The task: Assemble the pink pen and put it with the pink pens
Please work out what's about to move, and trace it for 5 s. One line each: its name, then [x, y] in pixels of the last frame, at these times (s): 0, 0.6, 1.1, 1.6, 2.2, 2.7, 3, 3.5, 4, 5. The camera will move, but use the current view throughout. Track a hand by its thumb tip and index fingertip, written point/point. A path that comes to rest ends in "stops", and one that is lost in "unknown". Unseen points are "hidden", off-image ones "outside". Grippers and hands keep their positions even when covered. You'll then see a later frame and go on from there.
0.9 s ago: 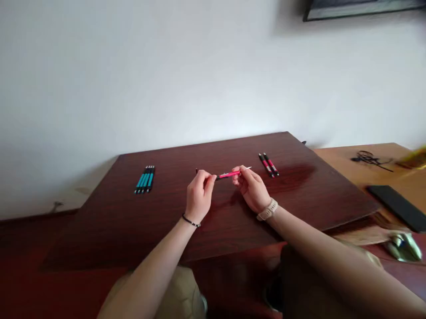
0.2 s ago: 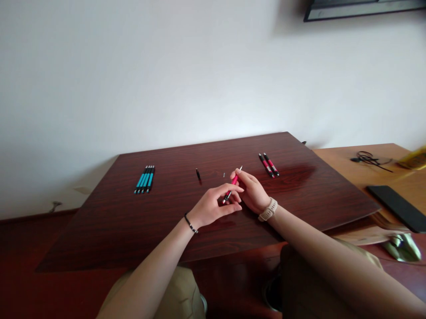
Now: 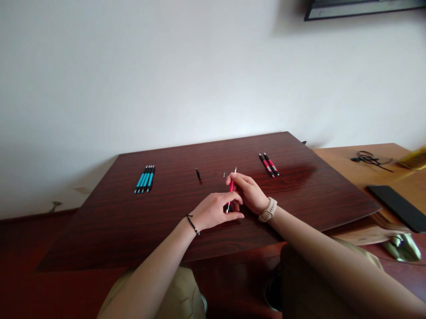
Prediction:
pink pen barrel with refill: [231, 189] [231, 189] [230, 191] [219, 182] [213, 178] [214, 176] [217, 178] [215, 178] [219, 179] [222, 181]
small metal spring: [224, 175] [224, 175] [224, 175] hidden hidden hidden hidden hidden [236, 165] [232, 168]
left hand: [244, 217]/[242, 208] [242, 218]/[235, 212] [244, 219]/[234, 212] [225, 190]/[232, 188] [222, 189]/[227, 170] [222, 187]/[229, 169] [221, 189]/[230, 169] [220, 189]/[229, 169] [219, 189]/[231, 172] [219, 191]/[233, 176]
right hand: [232, 174]/[227, 184] [232, 175]/[225, 185] [230, 176]/[223, 188] [227, 177]/[215, 173] [222, 178]/[218, 169] [223, 177]/[220, 171] [225, 177]/[223, 174] [229, 172]/[227, 166] [238, 165]/[242, 157] [237, 166]/[240, 157]

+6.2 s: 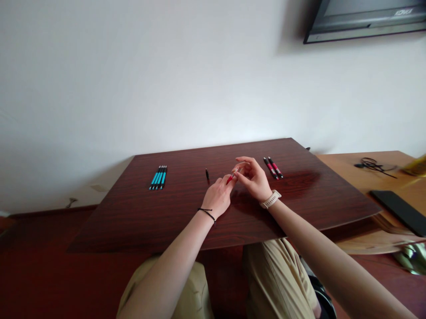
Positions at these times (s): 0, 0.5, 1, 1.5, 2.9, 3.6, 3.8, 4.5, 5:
pink pen barrel with refill: [228, 181] [227, 179] [208, 175] [194, 176] [220, 179] stops
black pen grip with silver tip: [207, 176] [207, 176] hidden hidden [235, 166] [235, 154] [236, 152] [232, 161] [228, 168]
small metal spring: [234, 173] [233, 169] [212, 164] [196, 164] [227, 167] [228, 166] [228, 166] hidden hidden
left hand: [227, 188]/[239, 177] [227, 187]/[236, 176] [209, 184]/[218, 165] [197, 184]/[204, 164] [217, 189]/[231, 173] [218, 190]/[231, 176] [218, 190]/[231, 176] [219, 190]/[231, 175] [219, 190]/[230, 179]
right hand: [235, 174]/[238, 160] [235, 175]/[235, 162] [222, 191]/[216, 176] [201, 191]/[195, 175] [233, 170]/[237, 162] [235, 157]/[235, 148] [236, 155]/[236, 147] [231, 163]/[230, 156] [226, 175]/[227, 172]

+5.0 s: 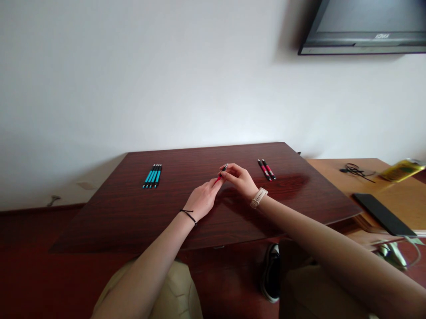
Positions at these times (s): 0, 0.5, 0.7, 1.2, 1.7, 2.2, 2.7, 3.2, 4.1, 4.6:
pink pen barrel with refill: [218, 180] [224, 177] [225, 174] [227, 173] [229, 176] [230, 177] stops
black pen grip with silver tip: [224, 168] [237, 168] [242, 165] [243, 164] [244, 173] [245, 176] [247, 178] stops
left hand: [214, 190]/[225, 179] [219, 186]/[221, 189] [218, 185]/[216, 181] [218, 177]/[220, 182] [219, 178]/[219, 184] [219, 178]/[219, 184] stops
right hand: [223, 175]/[223, 172] [229, 176]/[228, 174] [234, 172]/[234, 172] [236, 169]/[236, 169] [248, 160]/[234, 167] [249, 161]/[234, 174] [252, 161]/[247, 181] [256, 162]/[248, 180] [247, 165]/[248, 180] [244, 165]/[248, 179]

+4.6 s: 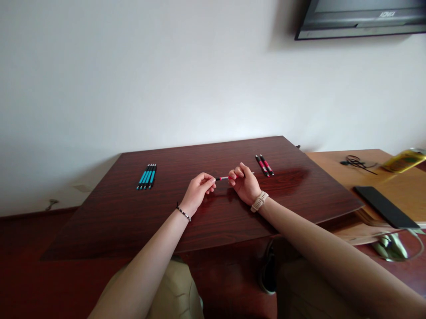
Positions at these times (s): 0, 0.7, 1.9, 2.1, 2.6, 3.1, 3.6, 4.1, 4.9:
right hand: [239, 162]/[244, 176] [240, 162]/[240, 174] [241, 161]/[234, 171] stops

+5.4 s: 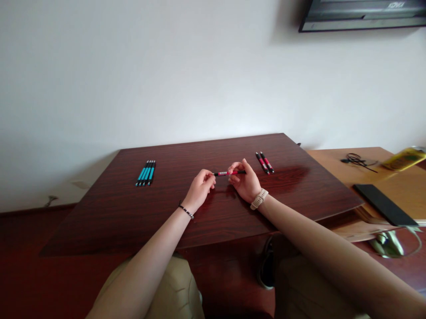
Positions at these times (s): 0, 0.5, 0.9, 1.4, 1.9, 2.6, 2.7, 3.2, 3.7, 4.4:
pink pen barrel with refill: [224, 174] [225, 175] [225, 174] [226, 176] [222, 172] [220, 166] [219, 165] [225, 176] [220, 173] [219, 173]
black pen grip with silver tip: [242, 172] [242, 173] [242, 173] [241, 171] [235, 170] [239, 160] [239, 159] [226, 155] [216, 159] [217, 160]
left hand: [216, 178]/[212, 180] [216, 173]/[214, 186] [215, 174]/[213, 183] [215, 172]/[215, 185] [214, 173]/[214, 181] [218, 168]/[218, 170] [219, 167]/[218, 169] [227, 190]/[222, 182] [224, 190]/[226, 163] [223, 188]/[227, 167]
right hand: [241, 158]/[236, 169] [241, 157]/[236, 170] [242, 157]/[236, 169] [244, 155]/[233, 168] [237, 155]/[225, 163] [223, 165]/[219, 160] [224, 164]/[218, 162] [224, 162]/[222, 175] [217, 170]/[218, 180] [216, 174]/[219, 182]

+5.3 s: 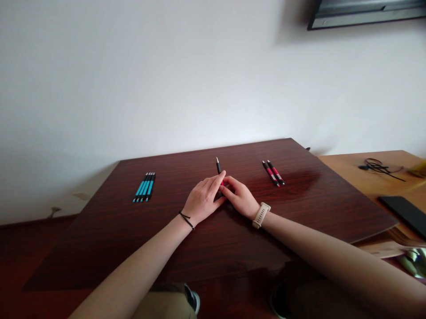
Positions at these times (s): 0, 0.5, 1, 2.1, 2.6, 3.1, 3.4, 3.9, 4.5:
left hand: [225, 195]/[227, 173] [224, 194]/[223, 179] [222, 193]/[223, 184] [221, 193]/[223, 184] [222, 193]/[223, 184] [222, 193]/[223, 184] [221, 192]/[222, 185] [220, 192]/[222, 172] [221, 195]/[227, 176]
right hand: [220, 187]/[217, 185] [224, 183]/[219, 183] [224, 183]/[218, 182] [223, 184]/[218, 184] [223, 184]/[218, 183] [221, 187]/[220, 181] [221, 188]/[221, 180] [223, 189]/[222, 180] [227, 198]/[220, 184]

